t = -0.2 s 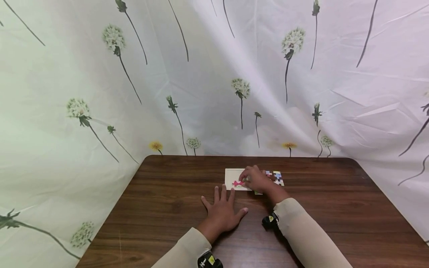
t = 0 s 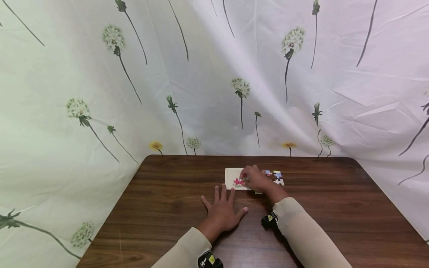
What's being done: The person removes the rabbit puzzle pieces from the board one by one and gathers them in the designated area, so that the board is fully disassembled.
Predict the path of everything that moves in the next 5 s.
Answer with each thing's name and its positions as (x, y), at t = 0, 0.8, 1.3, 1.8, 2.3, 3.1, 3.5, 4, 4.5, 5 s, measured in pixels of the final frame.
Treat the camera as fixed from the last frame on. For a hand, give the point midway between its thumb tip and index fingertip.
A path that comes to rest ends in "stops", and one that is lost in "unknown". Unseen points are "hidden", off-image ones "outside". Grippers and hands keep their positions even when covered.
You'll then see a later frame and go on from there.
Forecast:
pink puzzle piece: (238, 182) (241, 181) (245, 180) (257, 181) (265, 183) (269, 191) stops
right hand: (233, 182) (235, 181) (241, 180) (252, 180) (260, 182) (264, 187) (263, 191) (264, 191) (262, 188) (253, 184)

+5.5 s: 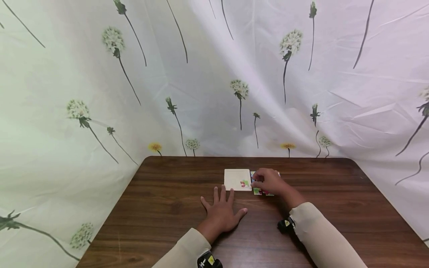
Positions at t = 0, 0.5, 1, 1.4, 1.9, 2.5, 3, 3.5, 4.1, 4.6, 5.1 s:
green and red puzzle piece: (245, 184) (245, 184) (244, 183) (244, 183) (245, 182) (255, 183) (266, 183) (276, 185) (282, 190) (281, 192) hidden
right hand: (244, 183) (237, 182) (236, 183) (238, 183) (239, 180) (249, 180) (260, 181) (269, 184) (275, 187) (275, 189) unknown

